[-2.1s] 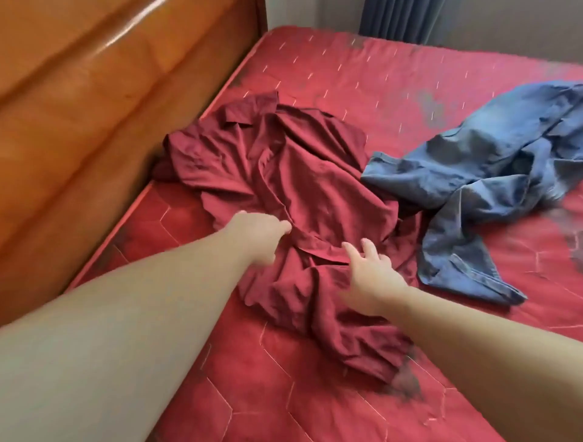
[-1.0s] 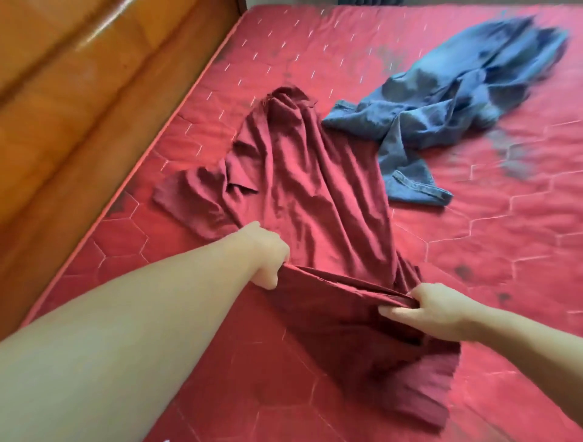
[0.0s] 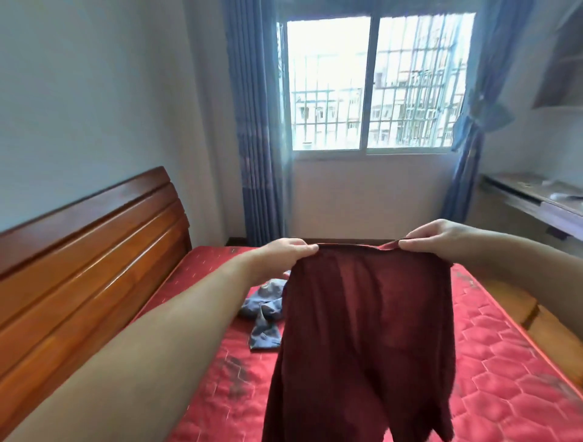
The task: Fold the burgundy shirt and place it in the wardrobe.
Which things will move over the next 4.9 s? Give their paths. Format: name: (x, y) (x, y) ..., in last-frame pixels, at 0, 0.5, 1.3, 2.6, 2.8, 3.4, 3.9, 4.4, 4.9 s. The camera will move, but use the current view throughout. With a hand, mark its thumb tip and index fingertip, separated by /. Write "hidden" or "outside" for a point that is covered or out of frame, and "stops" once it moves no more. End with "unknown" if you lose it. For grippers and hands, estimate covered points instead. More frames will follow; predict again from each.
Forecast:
burgundy shirt: (364, 342) (437, 336) (404, 266) (401, 281) (399, 281) (387, 285) (394, 285) (388, 308) (383, 312)
left hand: (317, 250)/(316, 260) (430, 213)/(425, 218) (396, 196)/(390, 211) (389, 227)/(392, 233) (395, 207)/(399, 211) (395, 216)/(394, 219) (375, 241)/(369, 247) (352, 252)/(354, 251) (337, 248)/(342, 250)
right hand: (396, 245)/(399, 258) (502, 217)/(492, 229) (458, 153)/(454, 167) (463, 215)/(460, 212) (452, 235)/(456, 244) (405, 246)/(406, 248) (425, 234)/(427, 240) (436, 272)/(447, 271) (429, 263)/(427, 267)

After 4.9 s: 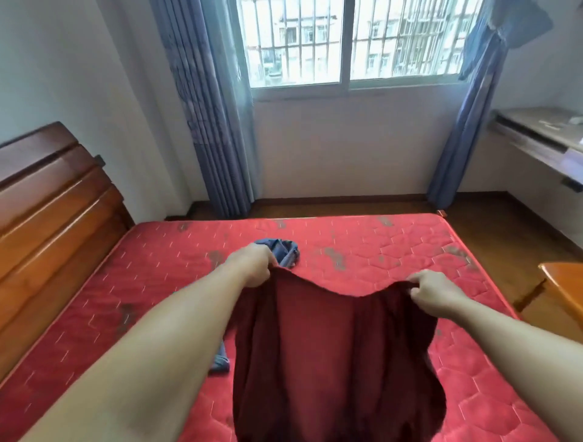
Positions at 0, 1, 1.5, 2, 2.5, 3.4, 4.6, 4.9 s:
burgundy shirt: (335, 369) (342, 321) (337, 403) (344, 441) outside (339, 435) (327, 432) (321, 429)
left hand: (262, 272)/(274, 272) (283, 374)/(290, 374) outside outside outside outside outside outside
right hand: (413, 293)/(409, 298) (408, 390)/(402, 388) outside outside outside outside (400, 435)/(401, 423) outside

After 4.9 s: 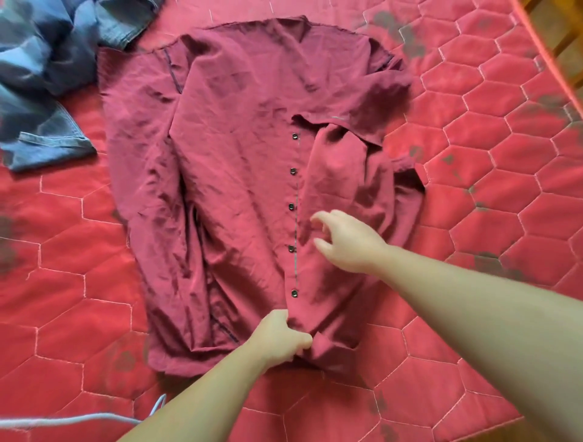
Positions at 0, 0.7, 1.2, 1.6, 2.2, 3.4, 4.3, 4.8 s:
burgundy shirt: (264, 196) (267, 188) (274, 159) (270, 159) (272, 163) (272, 163) (298, 160) (309, 153)
left hand: (308, 342)/(307, 338) (312, 222)/(313, 203) (313, 158)/(309, 135) (309, 168)/(309, 137) (311, 176)/(310, 134) (128, 177)/(104, 173) (192, 163)/(189, 147) (196, 172)/(192, 155)
right hand: (314, 239)/(313, 223) (357, 150)/(357, 133) (360, 77)/(360, 78) (330, 89)/(323, 69) (327, 67)/(331, 43) (187, 189)/(180, 175) (249, 84)/(261, 71) (261, 30)/(259, 48)

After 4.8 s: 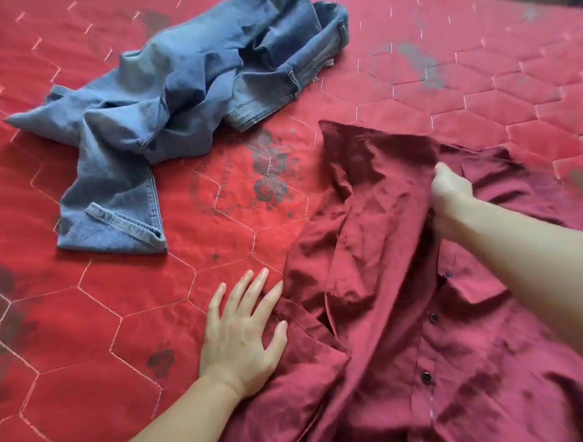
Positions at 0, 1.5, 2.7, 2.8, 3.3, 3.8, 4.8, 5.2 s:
burgundy shirt: (428, 319) (412, 299) (407, 393) (411, 410) outside (421, 439) outside (428, 440)
left hand: (282, 326)/(281, 289) (272, 311)/(273, 281) (222, 360)/(226, 331) (244, 402)/(217, 357) outside outside outside outside
right hand: (430, 162)/(414, 179) (337, 156)/(353, 145) outside outside outside outside outside outside

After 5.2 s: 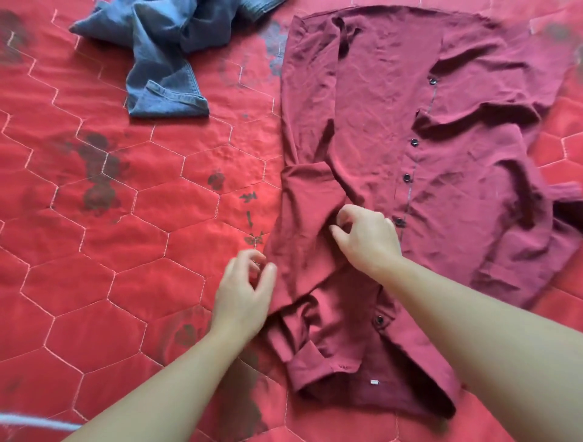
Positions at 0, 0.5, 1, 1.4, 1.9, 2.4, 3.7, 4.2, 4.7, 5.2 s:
burgundy shirt: (405, 205) (404, 205) (404, 206) (418, 202) (421, 194) (430, 190) (432, 193) (512, 181) (410, 191) (402, 199)
left hand: (276, 269)/(268, 263) (271, 265)/(266, 261) (389, 297)/(391, 271) (458, 331)/(472, 282) (521, 299)/(532, 288) (518, 301)/(525, 299) (547, 306)/(557, 264) outside (444, 216)/(441, 216) (388, 207)/(381, 171)
right hand: (332, 223)/(339, 222) (360, 237)/(363, 233) (537, 276)/(543, 268) outside outside outside outside outside (469, 278)/(496, 260) (471, 361)/(450, 334)

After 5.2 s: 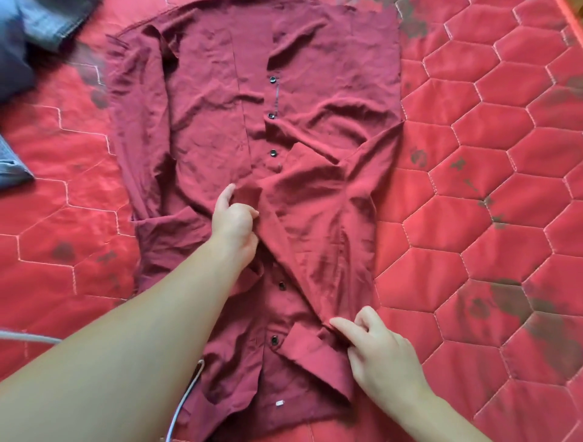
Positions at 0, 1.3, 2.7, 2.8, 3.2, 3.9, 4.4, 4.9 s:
burgundy shirt: (264, 210) (263, 228) (283, 223) (282, 222) (280, 203) stops
left hand: (255, 221)/(243, 183) outside (219, 280)/(194, 271) (209, 284)/(192, 284) (178, 224)/(168, 220) (197, 222)/(204, 198) (244, 219)/(244, 192) (260, 184)/(255, 153)
right hand: (358, 348)/(336, 329) (354, 438)/(319, 386) (341, 258)/(341, 251) (342, 259)/(335, 259) (332, 197)/(325, 194) (305, 223)/(308, 189) (300, 193)/(312, 171) (284, 78)/(285, 40)

